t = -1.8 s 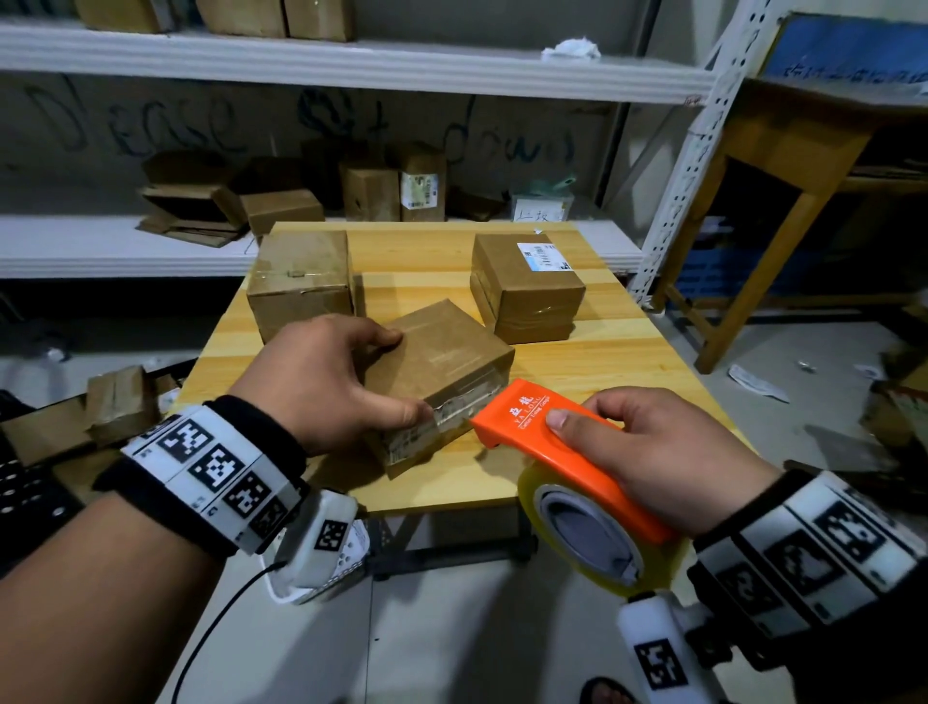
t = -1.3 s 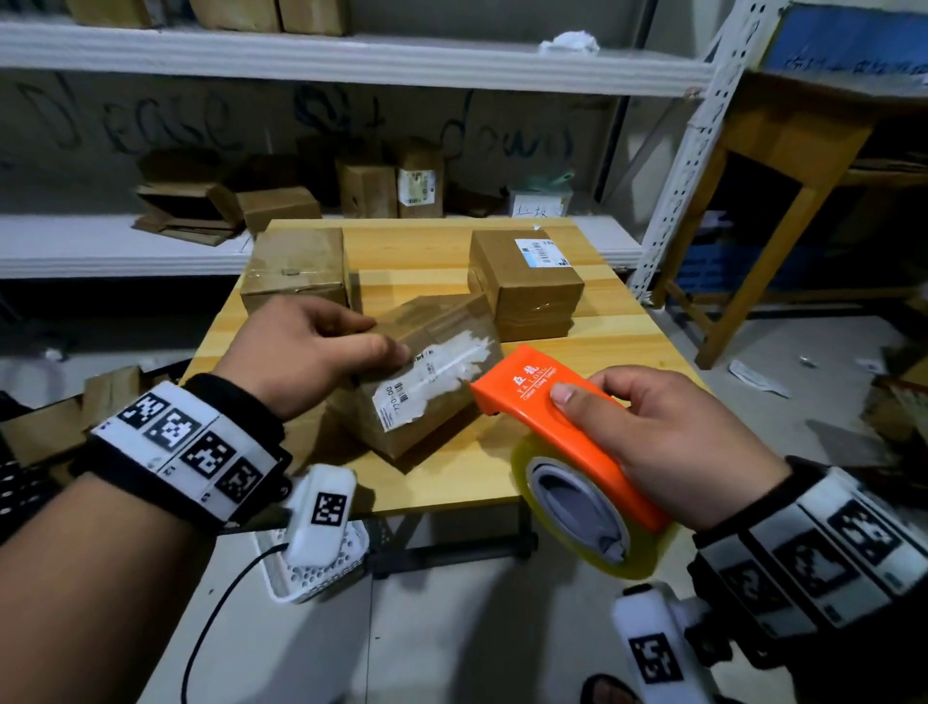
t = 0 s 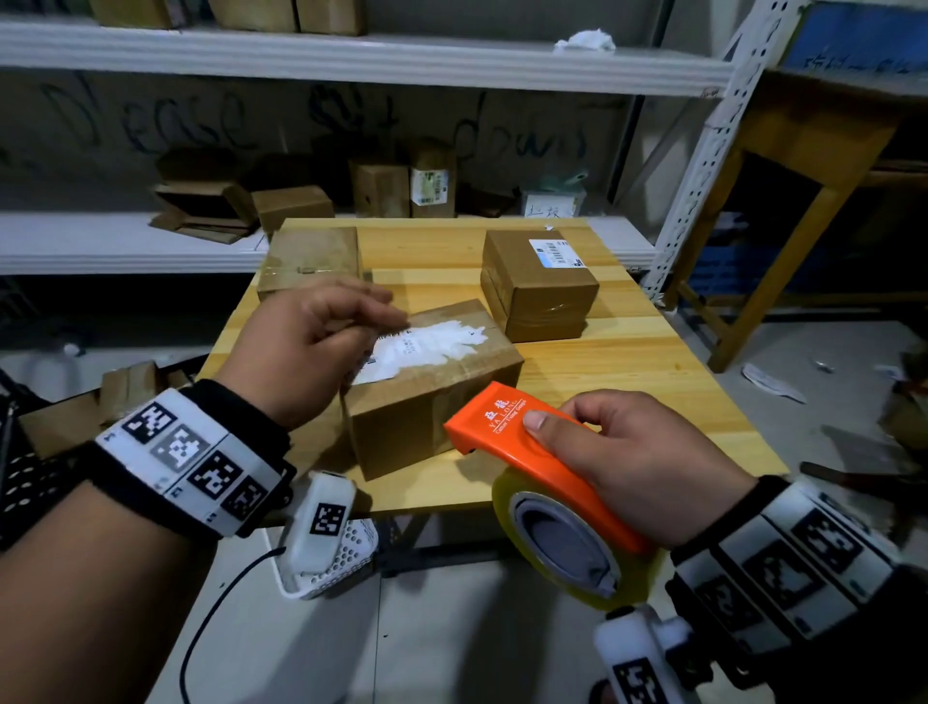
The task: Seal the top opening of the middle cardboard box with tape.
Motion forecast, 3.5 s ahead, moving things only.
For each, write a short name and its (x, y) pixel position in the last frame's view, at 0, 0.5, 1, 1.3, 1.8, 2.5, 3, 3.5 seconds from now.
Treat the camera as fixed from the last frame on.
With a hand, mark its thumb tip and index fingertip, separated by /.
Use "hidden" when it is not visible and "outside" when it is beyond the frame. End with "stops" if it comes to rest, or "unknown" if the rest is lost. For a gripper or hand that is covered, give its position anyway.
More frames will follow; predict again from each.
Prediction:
taped cardboard box with torn white label: (429, 385) (425, 385) (418, 384) (411, 376) (409, 376) (416, 391) (424, 390) (422, 385)
orange tape dispenser with tape roll: (555, 485) (563, 463) (553, 442) (555, 450) (545, 445) (566, 471) (571, 476) (592, 453)
left hand: (372, 326)/(402, 314) (434, 400)/(404, 322) (421, 358)/(397, 320) (406, 340)/(387, 331) (394, 325)/(380, 348) (377, 333)/(368, 314) (440, 415)/(466, 329) (451, 391)/(460, 321)
right hand: (523, 406)/(542, 452) (543, 382)/(556, 430) (538, 365)/(551, 410) (540, 373)/(552, 418) (528, 369)/(539, 410) (538, 391)/(552, 434) (543, 397)/(559, 442) (553, 378)/(584, 426)

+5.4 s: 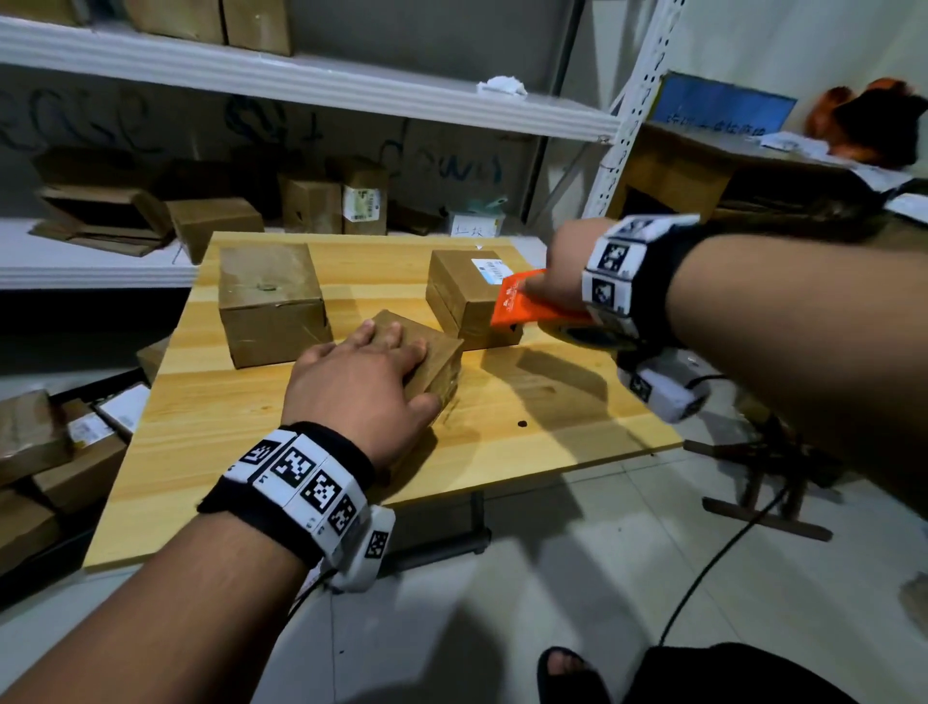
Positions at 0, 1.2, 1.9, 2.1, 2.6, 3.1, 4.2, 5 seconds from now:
taped cardboard box with torn white label: (403, 380) (408, 374) (413, 376) (412, 376) (394, 401) (389, 405) (401, 410) (401, 414)
orange tape dispenser with tape roll: (548, 308) (560, 379) stops
left hand: (438, 382)/(428, 325) (444, 402)/(394, 287) (445, 399)/(395, 292) (444, 402)/(393, 293) (365, 321)/(373, 340) (365, 345)/(372, 331) (366, 359)/(389, 349) (380, 362)/(394, 343)
right hand: (514, 287)/(572, 291) (481, 333)/(455, 366) (441, 381)/(466, 387) (446, 385)/(467, 385) (463, 295)/(459, 322) (426, 340)/(442, 333) (430, 334)/(426, 342) (446, 337)/(451, 335)

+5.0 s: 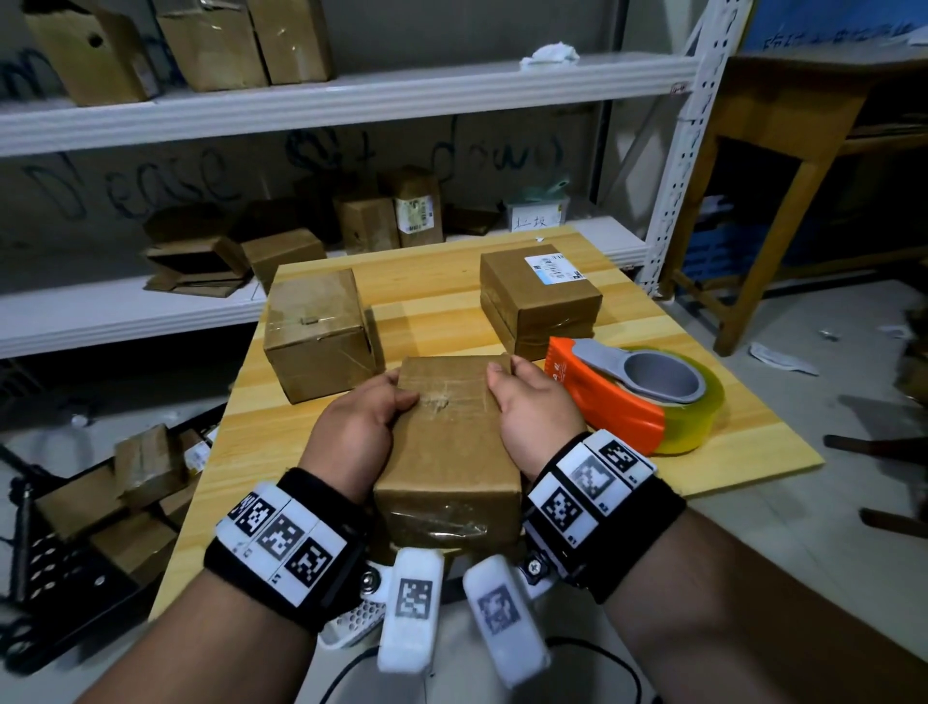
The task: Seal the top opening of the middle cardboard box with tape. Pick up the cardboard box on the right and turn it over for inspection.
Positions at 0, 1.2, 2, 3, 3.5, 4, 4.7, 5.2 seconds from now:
taped cardboard box with torn white label: (451, 447) (438, 357) (410, 324) (387, 318) stops
cardboard box with blue-white label and hole: (539, 299) (539, 299) (539, 299) (539, 299) (539, 299) (539, 299) (541, 268) (473, 315)
left hand: (419, 393)/(436, 368) (301, 317)/(312, 308) (243, 302)/(284, 315) (260, 295)/(260, 287) (457, 348)/(443, 323) (501, 254)/(481, 284) (528, 228)/(535, 252) (384, 326)/(421, 316)
right hand: (492, 358)/(502, 351) (439, 379)/(448, 329) (416, 314)/(437, 288) (441, 314)/(452, 292) (554, 321)/(552, 304) (742, 190)/(640, 249) (625, 244)/(608, 236) (577, 287)/(546, 248)

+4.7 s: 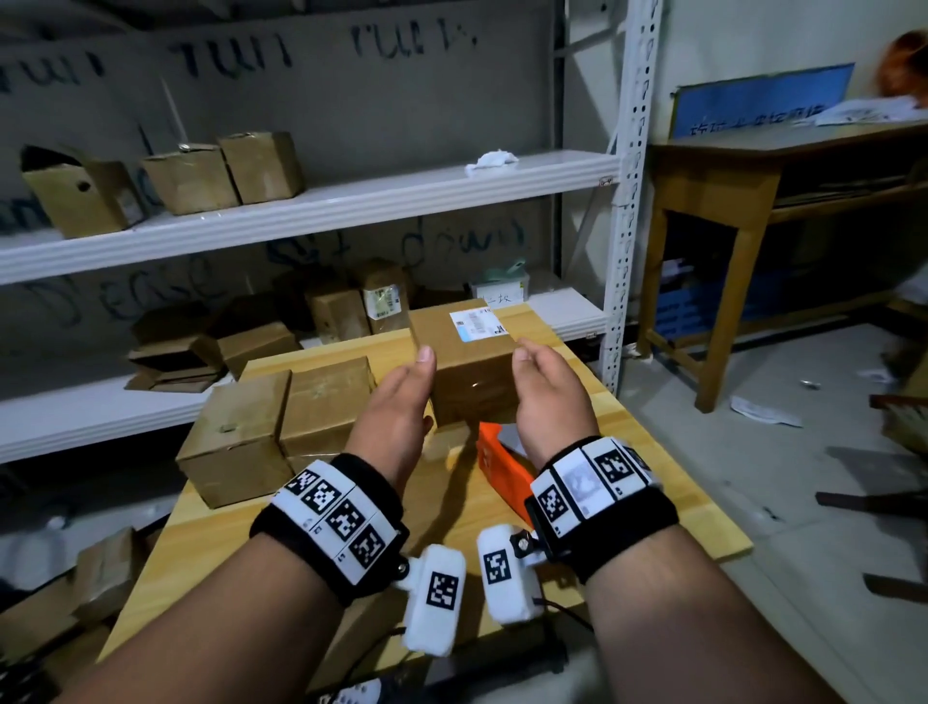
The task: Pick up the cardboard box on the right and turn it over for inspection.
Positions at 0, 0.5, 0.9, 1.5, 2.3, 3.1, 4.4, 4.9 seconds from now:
cardboard box with blue-white label and hole: (467, 363) (387, 421) (392, 467) (410, 502) (380, 509) (374, 541) (370, 539) (358, 550)
orange tape dispenser with tape roll: (510, 464) (510, 464) (510, 464) (510, 464) (510, 464) (510, 464) (510, 464) (529, 479)
left hand: (426, 341)/(447, 355) (276, 450)/(325, 431) (286, 497)/(322, 491) (326, 550)/(324, 524) (298, 536)/(313, 497) (315, 529)/(308, 496) (319, 555)/(322, 501) (325, 575)/(317, 516)
right hand: (524, 345)/(515, 335) (448, 405)/(424, 368) (383, 519)/(350, 480) (466, 460)/(440, 434) (433, 510)/(454, 458) (407, 514)/(415, 476) (397, 511)/(451, 462) (489, 471)/(531, 437)

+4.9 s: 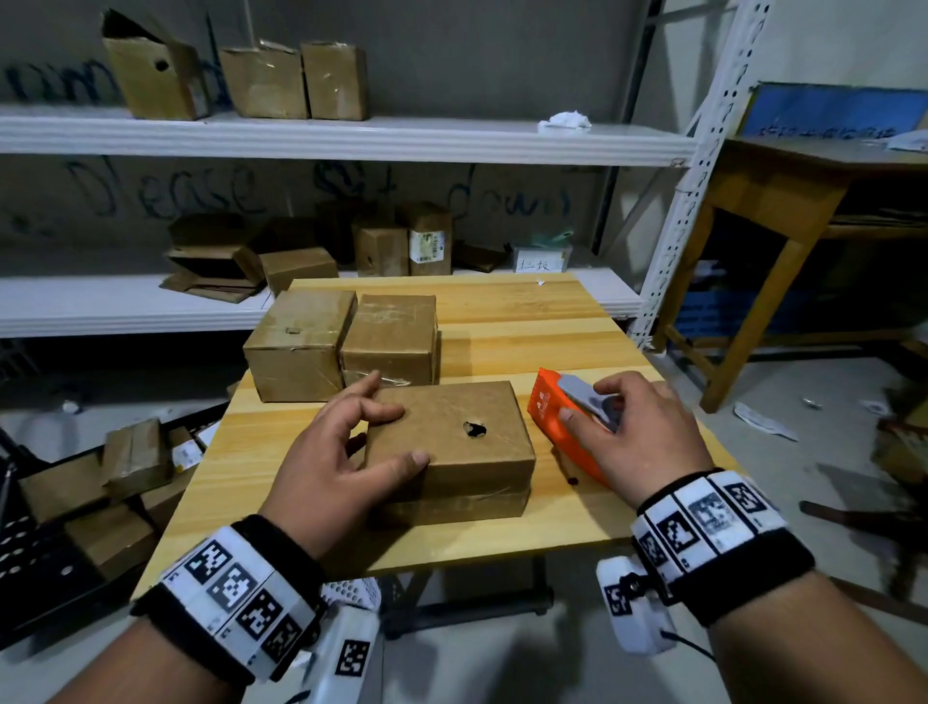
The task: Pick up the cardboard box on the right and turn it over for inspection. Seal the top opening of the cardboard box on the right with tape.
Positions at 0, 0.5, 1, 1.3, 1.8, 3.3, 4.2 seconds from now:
cardboard box with blue-white label and hole: (447, 450) (448, 448) (456, 436) (466, 440) (470, 458) stops
orange tape dispenser with tape roll: (594, 421) (593, 419) (621, 381) (615, 381) (614, 370) (544, 419) (543, 424)
left hand: (428, 462)/(405, 416) (433, 461)/(406, 417) (446, 459)/(442, 410) (451, 476)/(451, 422) (431, 425)/(434, 379) (430, 392)/(443, 397) (425, 390)/(435, 400)
right hand: (560, 407)/(596, 386) (571, 421)/(595, 388) (632, 364)/(636, 360) (607, 343)/(621, 357) (597, 351)/(622, 348) (534, 422)/(548, 362) (528, 435)/(540, 369)

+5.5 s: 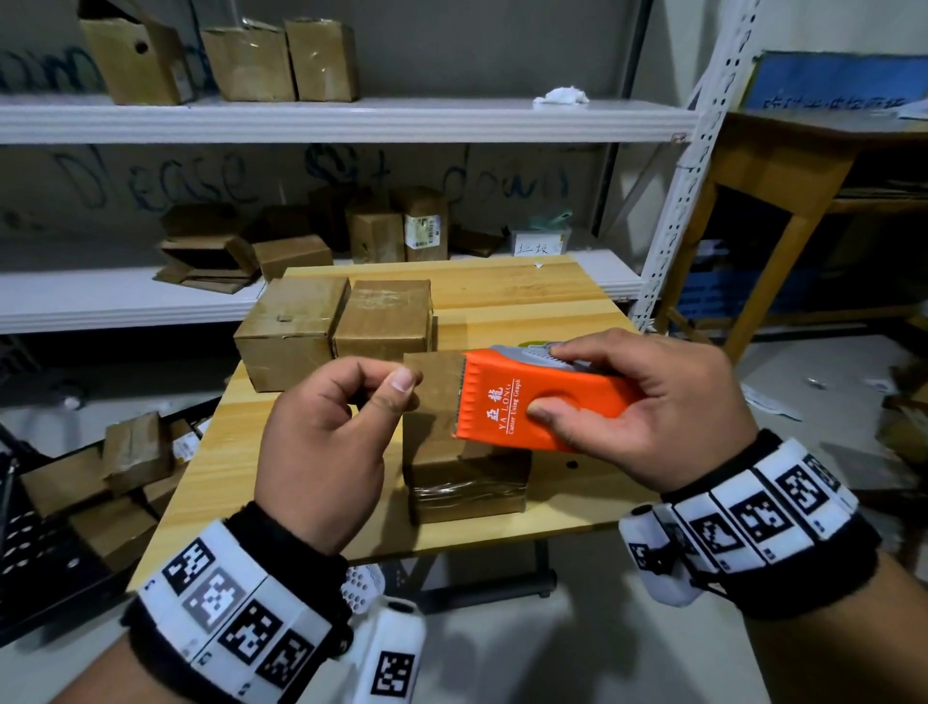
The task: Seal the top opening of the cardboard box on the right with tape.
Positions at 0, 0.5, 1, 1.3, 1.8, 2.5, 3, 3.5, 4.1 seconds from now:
orange tape dispenser with tape roll: (551, 398) (552, 398) (555, 400) (558, 401) (558, 401) (582, 398) (601, 394) stops
left hand: (403, 373)/(414, 382) (402, 373)/(414, 385) (401, 375)/(413, 388) (405, 378)/(414, 391) (405, 383)/(418, 394) (378, 376)/(390, 392) (352, 368)/(364, 388) stops
right hand: (543, 408)/(557, 352) (545, 409)/(557, 351) (550, 409)/(559, 353) (552, 413)/(561, 354) (550, 412)/(561, 356) (574, 409)/(585, 356) (589, 402)/(602, 356) stops

